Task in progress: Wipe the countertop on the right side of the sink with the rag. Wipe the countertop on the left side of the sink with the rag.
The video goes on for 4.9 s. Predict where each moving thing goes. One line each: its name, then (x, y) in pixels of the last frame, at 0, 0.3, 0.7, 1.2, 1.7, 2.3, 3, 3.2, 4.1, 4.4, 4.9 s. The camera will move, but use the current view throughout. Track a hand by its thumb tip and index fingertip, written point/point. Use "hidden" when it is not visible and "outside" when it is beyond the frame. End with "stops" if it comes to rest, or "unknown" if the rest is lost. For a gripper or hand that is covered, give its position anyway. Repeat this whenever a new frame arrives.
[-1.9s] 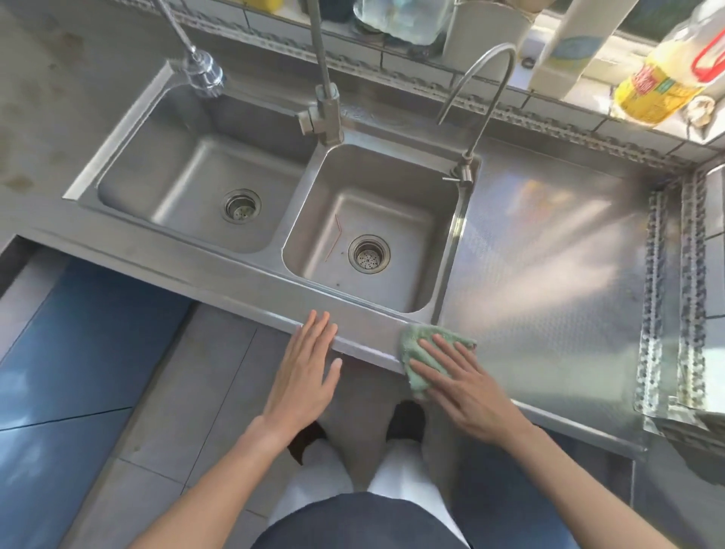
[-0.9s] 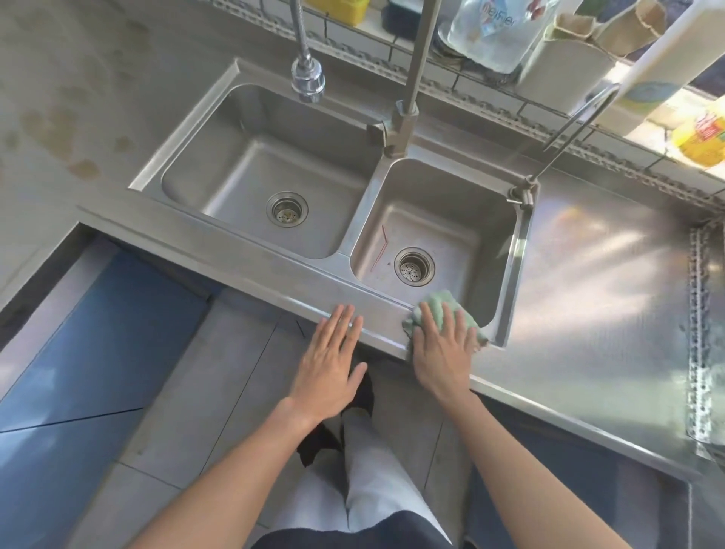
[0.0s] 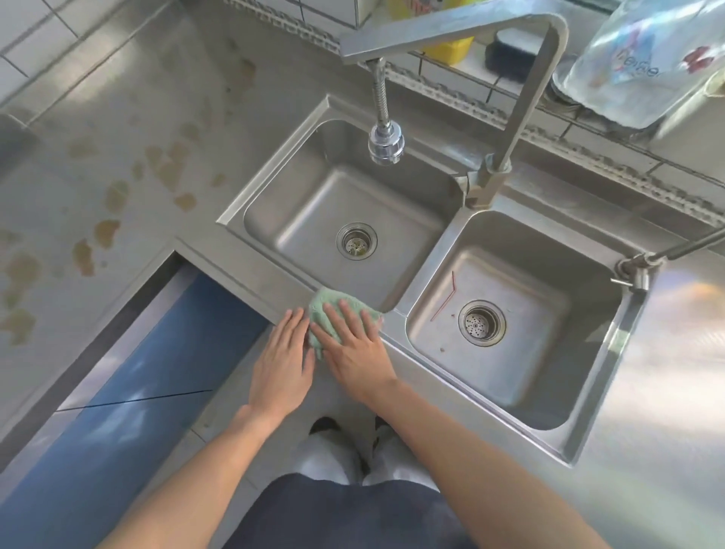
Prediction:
green cleaning rag: (339, 319) (384, 350) (342, 300) (310, 320) (238, 243) (231, 224) (229, 194) (231, 146) (188, 172) (252, 127) (259, 123)
left hand: (311, 346)/(303, 313) (297, 328)/(288, 306) (245, 302)/(243, 277) (199, 283)/(203, 260) (190, 279)/(187, 245) (173, 247)/(179, 231) (180, 253)/(176, 230) (179, 252)/(176, 228) (165, 225)/(171, 211) (179, 217)/(185, 199) (216, 185)/(223, 169)
right hand: (330, 349)/(317, 320) (384, 382)/(369, 353) (321, 317)/(327, 294) (298, 352)/(297, 320) (218, 261)/(227, 237) (228, 245)/(221, 226) (227, 216)/(217, 201) (217, 163)/(219, 147) (181, 196)/(174, 182) (243, 145)/(244, 128) (254, 144)/(249, 129)

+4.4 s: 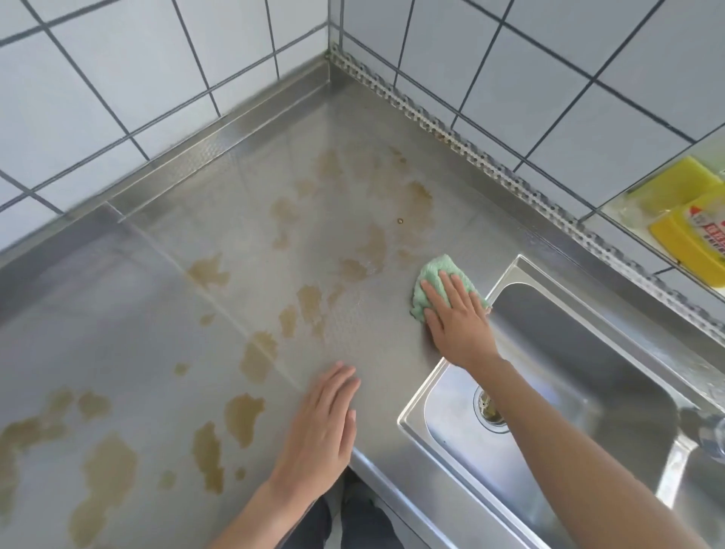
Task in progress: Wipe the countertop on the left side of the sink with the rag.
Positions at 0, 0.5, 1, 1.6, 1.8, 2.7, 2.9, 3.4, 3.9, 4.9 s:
green cleaning rag: (444, 290) (448, 283) (415, 269) (392, 204) (417, 250) (417, 228) (366, 247) (392, 256) (368, 290) (348, 315)
left hand: (350, 408)/(355, 377) (396, 363)/(399, 335) (400, 354)/(401, 323) (399, 359)/(402, 328) (398, 359)/(401, 327) (399, 353)/(401, 324) (390, 378)/(394, 358) (369, 418)/(375, 385) stops
right hand: (430, 310)/(426, 283) (440, 309)/(430, 283) (415, 294)/(396, 275) (379, 227)/(370, 205) (415, 278)/(399, 257) (402, 250)/(395, 225) (348, 273)/(340, 247) (369, 279)/(369, 252) (363, 318)/(348, 294) (355, 340)/(330, 326)

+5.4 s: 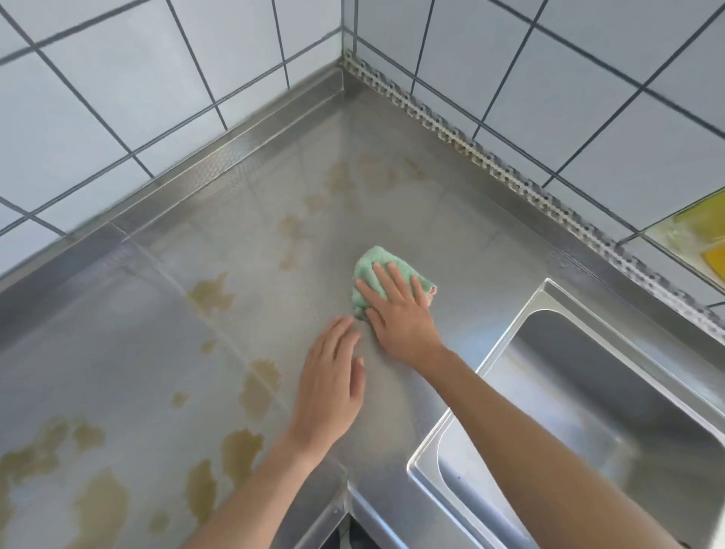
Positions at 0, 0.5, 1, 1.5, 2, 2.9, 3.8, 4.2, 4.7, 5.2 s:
green cleaning rag: (389, 282) (451, 205) (429, 214) (368, 213) (342, 157) (317, 208) (341, 205) (304, 232) (379, 293) (400, 309)
left hand: (353, 360)/(356, 335) (354, 309)/(345, 281) (355, 310)/(347, 283) (356, 314)/(348, 283) (356, 313)/(349, 284) (356, 314)/(349, 284) (356, 309)/(348, 281) (355, 308)/(347, 281) (362, 393)/(366, 367) (363, 472)/(362, 428)
right hand: (373, 307)/(363, 280) (432, 221)/(432, 199) (418, 238)/(407, 222) (362, 240)/(347, 221) (325, 175)/(315, 155) (315, 235)/(297, 219) (344, 227)/(324, 210) (302, 254)/(278, 238) (369, 320)/(353, 298) (382, 331)/(380, 303)

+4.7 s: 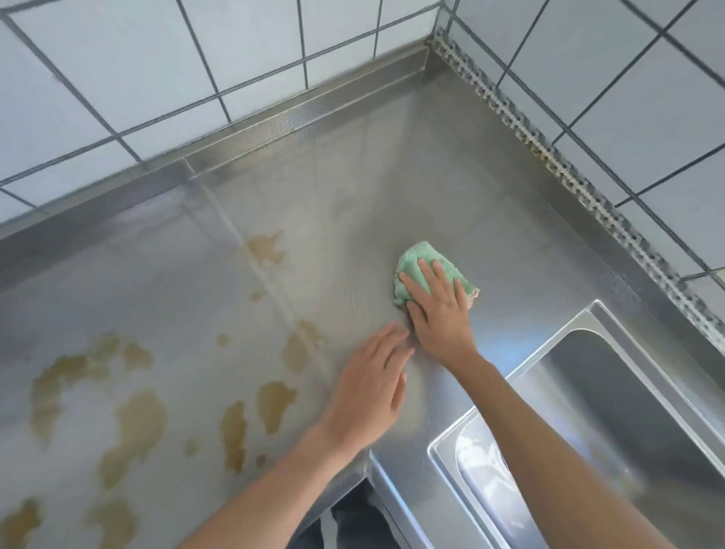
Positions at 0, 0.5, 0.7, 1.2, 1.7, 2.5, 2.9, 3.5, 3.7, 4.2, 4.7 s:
green cleaning rag: (431, 277) (448, 297) (401, 331) (417, 369) (430, 360) (400, 339) (312, 412) (238, 425) (311, 413) (280, 416) (293, 415)
left hand: (399, 369)/(406, 345) (387, 442)/(392, 402) (387, 445)/(392, 408) (320, 518)/(343, 476) (322, 515)/(344, 473) outside/(276, 506) outside/(275, 507) outside/(276, 505) outside/(277, 505) outside/(276, 509) outside/(224, 536)
right hand: (415, 302)/(403, 277) (426, 315)/(428, 288) (388, 360)/(375, 326) (390, 388)/(395, 352) (412, 387)/(411, 352) (378, 365)/(373, 330) (307, 454)/(289, 420) (258, 453)/(206, 428) (342, 446)/(300, 408) (325, 441)/(277, 425) (222, 457)/(219, 412)

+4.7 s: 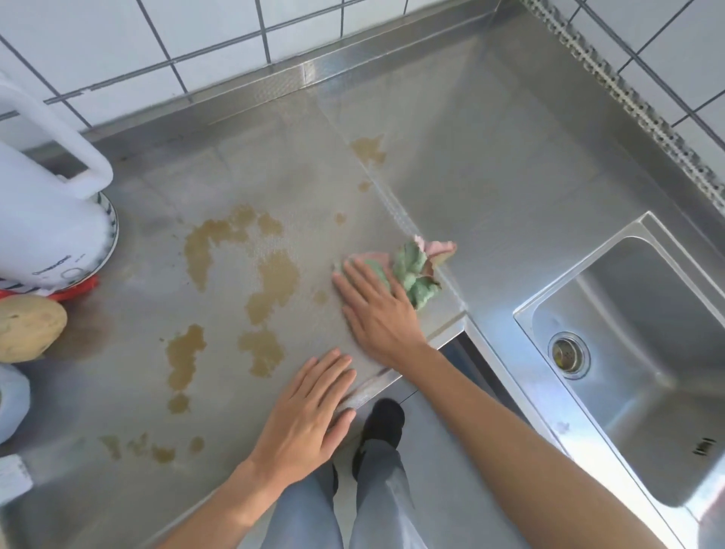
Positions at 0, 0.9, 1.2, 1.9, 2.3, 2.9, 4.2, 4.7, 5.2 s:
green cleaning rag: (408, 273) (415, 302) (345, 278) (361, 292) (450, 238) (449, 171) (384, 120) (410, 159) (367, 191)
left hand: (349, 404)/(347, 370) (349, 405)/(347, 370) (350, 405)/(348, 369) (350, 405)/(349, 371) (363, 363)/(361, 340) (385, 288)/(378, 261) stops
right hand: (348, 304)/(342, 272) (407, 313)/(404, 289) (325, 288)/(327, 264) (344, 307)/(341, 282) (433, 243)/(436, 227) (437, 177)/(438, 162) (369, 123)/(369, 108) (403, 169)/(395, 152) (370, 202)/(356, 190)

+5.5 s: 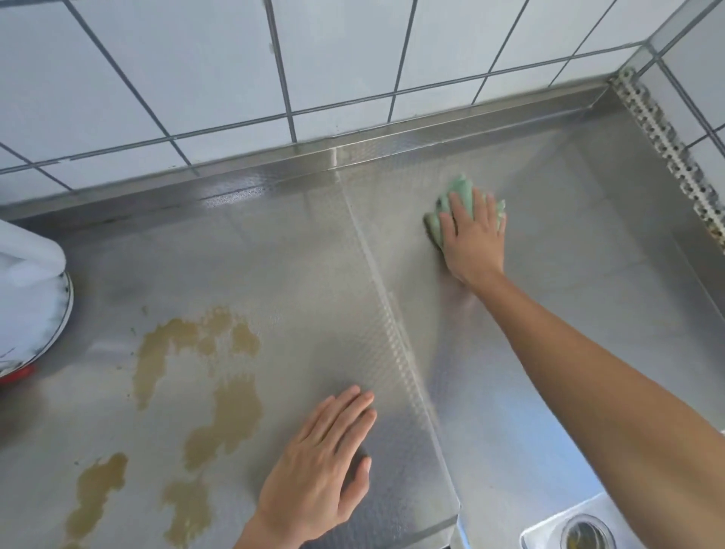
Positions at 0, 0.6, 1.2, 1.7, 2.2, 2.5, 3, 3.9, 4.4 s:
green cleaning rag: (463, 214) (495, 331) (463, 500) outside (283, 436) (343, 504) (245, 424) (267, 530) (182, 537)
left hand: (366, 455)/(368, 409) (364, 453)/(367, 410) outside/(335, 523) outside outside outside outside outside outside
right hand: (447, 216)/(454, 197) (481, 343)/(484, 313) (449, 521)/(450, 479) outside/(332, 527) (258, 455)/(276, 412) (330, 548)/(340, 487) (230, 458)/(229, 413) outside/(256, 515) outside/(174, 505)

